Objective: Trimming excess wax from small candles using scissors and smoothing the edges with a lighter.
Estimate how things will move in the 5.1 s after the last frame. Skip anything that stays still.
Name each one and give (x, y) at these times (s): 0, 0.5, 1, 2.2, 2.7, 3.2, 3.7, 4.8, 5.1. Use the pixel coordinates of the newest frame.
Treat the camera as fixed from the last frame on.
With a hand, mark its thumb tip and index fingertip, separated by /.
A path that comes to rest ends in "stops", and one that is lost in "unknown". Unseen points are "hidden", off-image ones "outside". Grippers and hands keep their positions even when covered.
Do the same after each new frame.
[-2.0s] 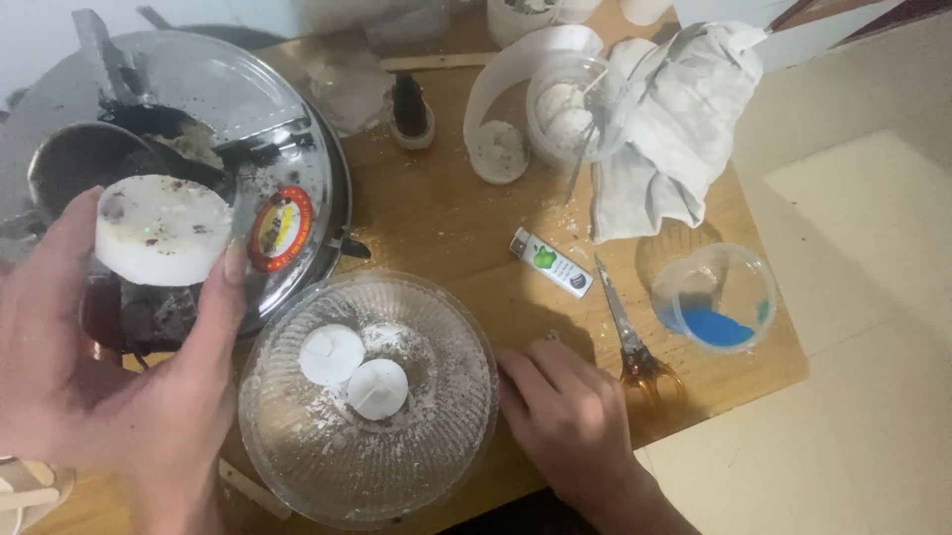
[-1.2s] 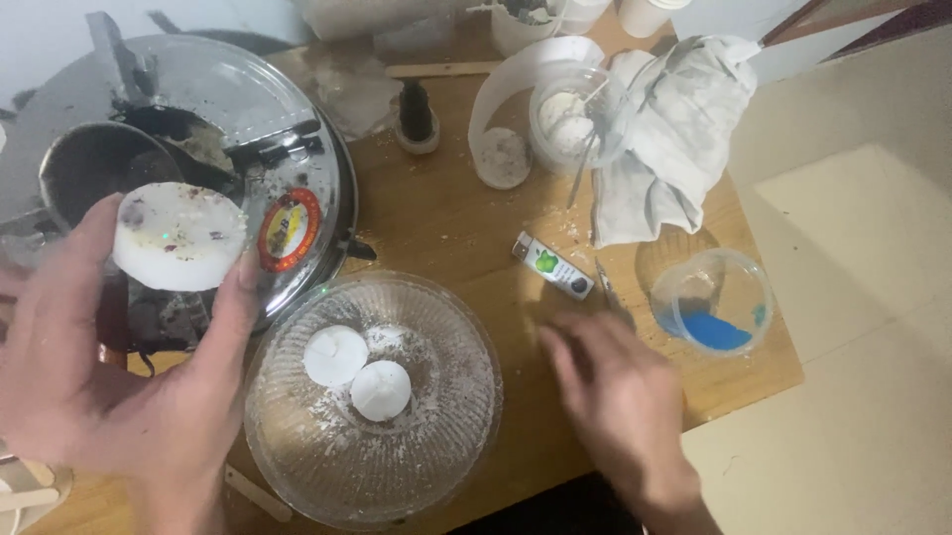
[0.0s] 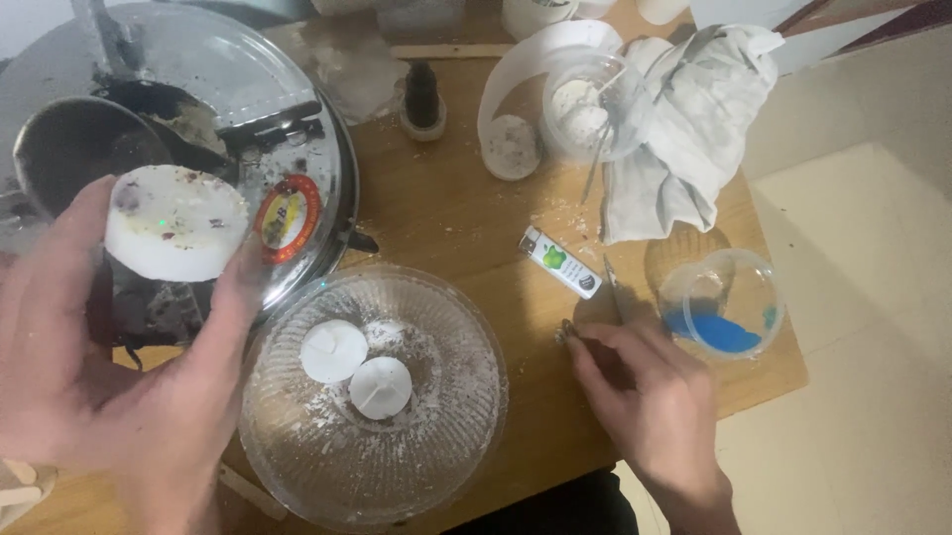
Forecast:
white wax candle with glitter flecks: (176, 221) (179, 223) (175, 222) (181, 218) (173, 217) (172, 217) (188, 220) (52, 217) (184, 288)
left hand: (245, 227)/(110, 192) (252, 224)/(124, 188) (253, 234)/(107, 192) (248, 226)/(118, 187) (262, 223)/(127, 178) (247, 218)/(125, 182) (250, 228)/(126, 191) (80, 295)/(62, 170) (172, 348)/(214, 220)
right hand: (573, 346)/(583, 332) (599, 339)/(599, 341) (576, 345)/(582, 330) (590, 381)/(598, 378) (594, 398)/(598, 385) (575, 363)/(578, 353) (616, 362)/(617, 354) (83, 346)/(47, 258) (169, 359)/(209, 356)

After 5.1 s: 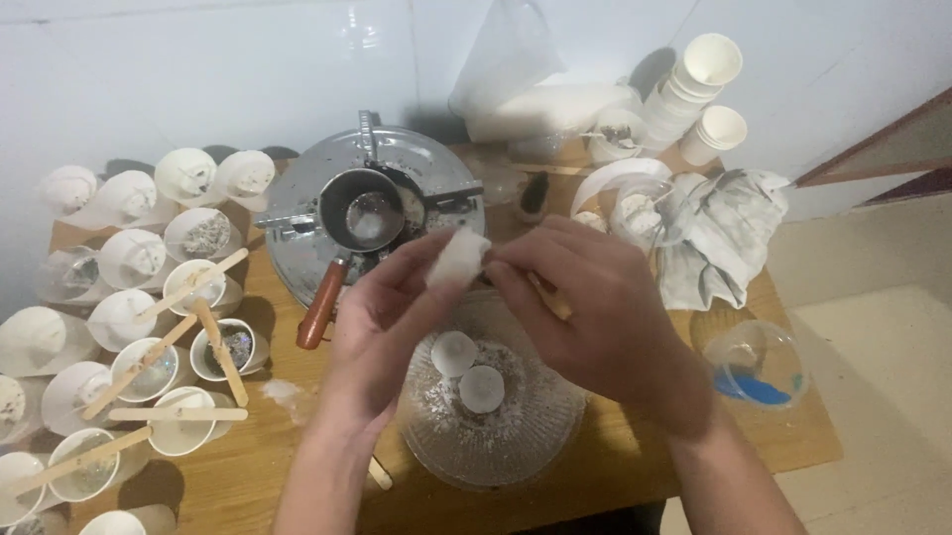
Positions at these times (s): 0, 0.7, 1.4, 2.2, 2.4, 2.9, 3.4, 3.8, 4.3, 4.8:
white wax candle with glitter flecks: (458, 259) (530, 336) (512, 341) (521, 355) (531, 357) (506, 354) (483, 344) (493, 368) (469, 378) (481, 364)
left hand: (462, 280)/(467, 232) (559, 359)/(536, 303) (526, 352)/(509, 315) (531, 353)/(519, 326) (556, 369)/(530, 317) (528, 385)/(503, 323) (507, 370)/(482, 311) (512, 376)/(493, 333) (489, 401)/(468, 350) (489, 383)/(483, 342)
right hand: (489, 270)/(494, 278) (548, 326)/(562, 346) (529, 338)/(543, 364) (545, 356)/(549, 371) (566, 356)/(567, 380) (538, 359)/(544, 378) (557, 356)/(559, 369) (521, 367)/(520, 362) (503, 376)/(506, 373) (518, 359)/(521, 361)

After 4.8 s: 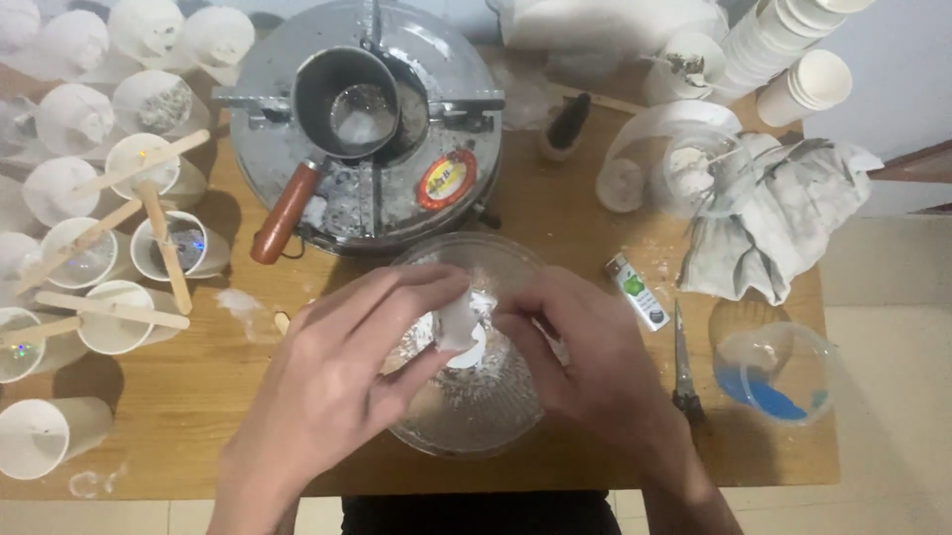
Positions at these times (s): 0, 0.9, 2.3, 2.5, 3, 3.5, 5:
white wax candle with glitter flecks: (455, 320) (466, 322) (460, 323) (460, 327) (444, 345) (438, 341) (439, 332)
scissors with amber handles: (684, 392) (684, 392) hidden (578, 471) (529, 426) (534, 426) (531, 436)
left hand: (460, 344)/(462, 293) (481, 351)/(462, 290) (478, 347)/(445, 287) (475, 351)/(441, 293) (466, 368)/(425, 317) (460, 363)/(423, 310) (460, 351)/(425, 303)
right hand: (504, 320)/(507, 322) (659, 434)/(652, 453) unknown

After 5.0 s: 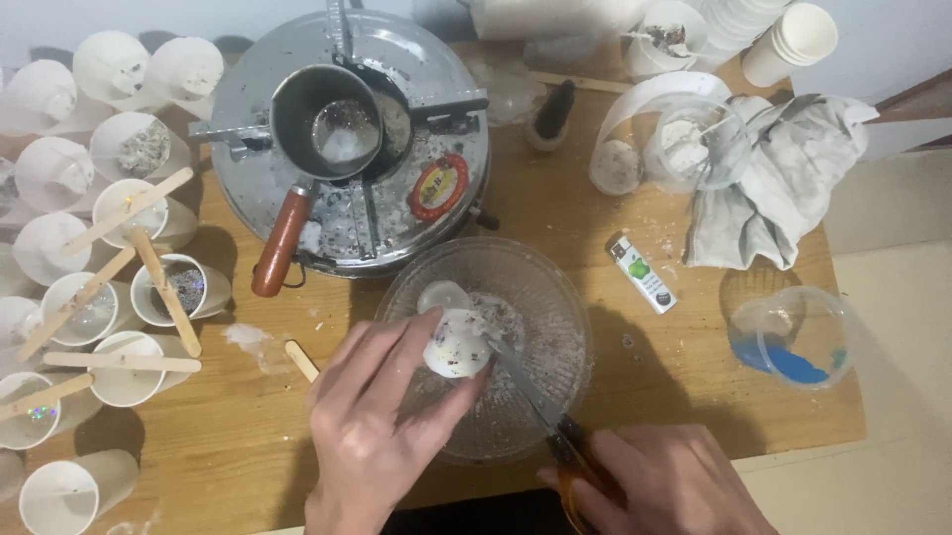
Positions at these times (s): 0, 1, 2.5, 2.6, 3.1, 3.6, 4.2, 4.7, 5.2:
white wax candle with glitter flecks: (457, 343) (474, 350) (482, 354) (481, 355) (481, 355) (485, 349) stops
left hand: (480, 359)/(439, 317) (493, 368)/(454, 324) (507, 370)/(465, 330) (503, 369)/(463, 330) (501, 371)/(460, 333) (498, 367)/(462, 327) (498, 369)/(460, 329) (497, 369)/(456, 328) (494, 360)/(458, 325)
right hand: (562, 481)/(613, 493) (578, 475)/(623, 485) (565, 487)/(624, 497) (571, 484)/(616, 492) (552, 496)/(626, 499) (564, 481)/(617, 502) (571, 474)/(621, 495) (552, 495)/(626, 506) (550, 498)/(627, 511)

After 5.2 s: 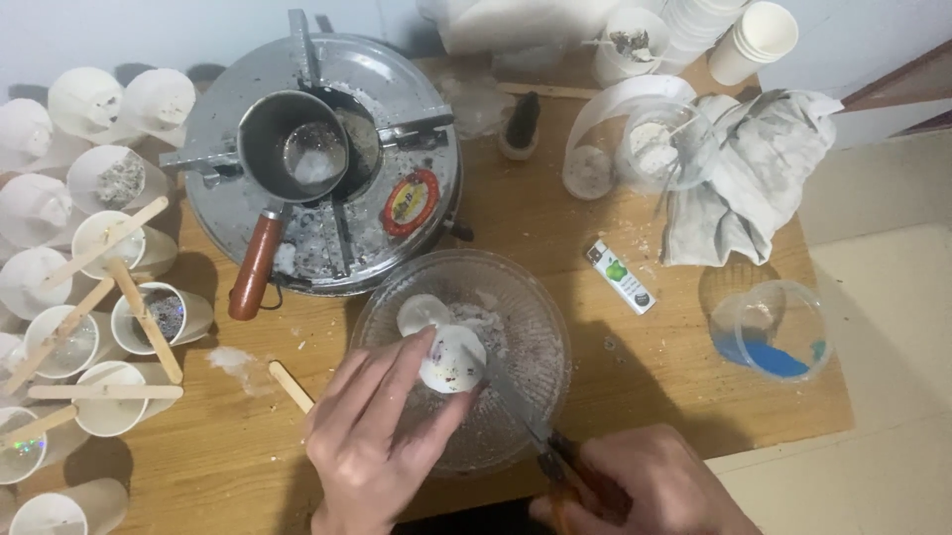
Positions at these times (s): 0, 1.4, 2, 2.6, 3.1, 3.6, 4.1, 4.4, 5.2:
white wax candle with glitter flecks: (452, 358) (450, 338) (466, 347) (459, 358) (468, 359) (457, 363) (467, 365) stops
scissors with amber handles: (546, 449) (545, 445) (541, 416) (549, 430) (548, 431) (553, 437) (547, 434) (551, 437) (550, 448)
left hand: (468, 372)/(429, 339) (463, 371)/(424, 317) (458, 378)/(418, 329) (464, 383)/(427, 328) (469, 385)/(434, 334) (461, 382)/(427, 335) (467, 392)/(433, 335) (468, 386)/(431, 334) (473, 392)/(448, 339)
right hand: (536, 505)/(612, 514) (526, 500)/(596, 503) (520, 504)/(573, 439) (562, 476)/(618, 479) (533, 510)/(613, 479) (554, 488)/(619, 492) (546, 499)/(623, 488) (547, 497)/(624, 500) (545, 502)/(618, 506)

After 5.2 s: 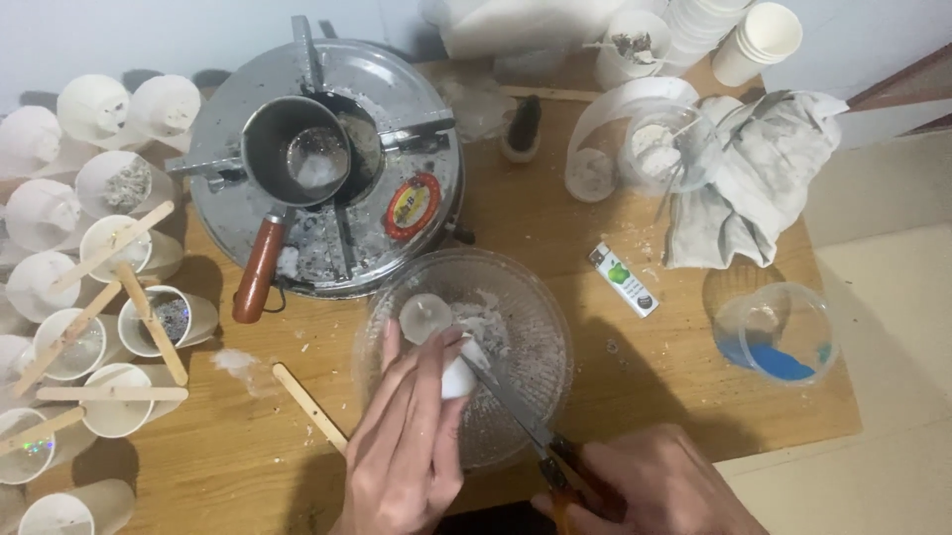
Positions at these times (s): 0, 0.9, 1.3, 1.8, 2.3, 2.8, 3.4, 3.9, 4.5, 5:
white wax candle with glitter flecks: (460, 372) (464, 394) (466, 393) (463, 400) (467, 406) (457, 395) (460, 395) (458, 397) (466, 394) (458, 399)
scissors with amber handles: (549, 450) (556, 465) (559, 461) (563, 465) (555, 466) (559, 463) (548, 457) (555, 465) (550, 459) (558, 464)
left hand: (468, 395)/(443, 342) (471, 411)/(444, 361) (472, 408)/(444, 365) (476, 412)/(445, 371) (471, 418)/(444, 376) (467, 408)/(437, 365) (465, 412)/(430, 365) (467, 408)/(434, 367) (474, 407)/(437, 366) (464, 409)/(434, 367)
right hand: (543, 505)/(617, 509) (550, 513)/(619, 514) outside/(611, 519) (562, 515)/(620, 521) outside/(616, 511) (567, 505)/(618, 511) outside/(612, 504) (553, 514)/(614, 517) outside/(614, 511) (565, 504)/(614, 506)

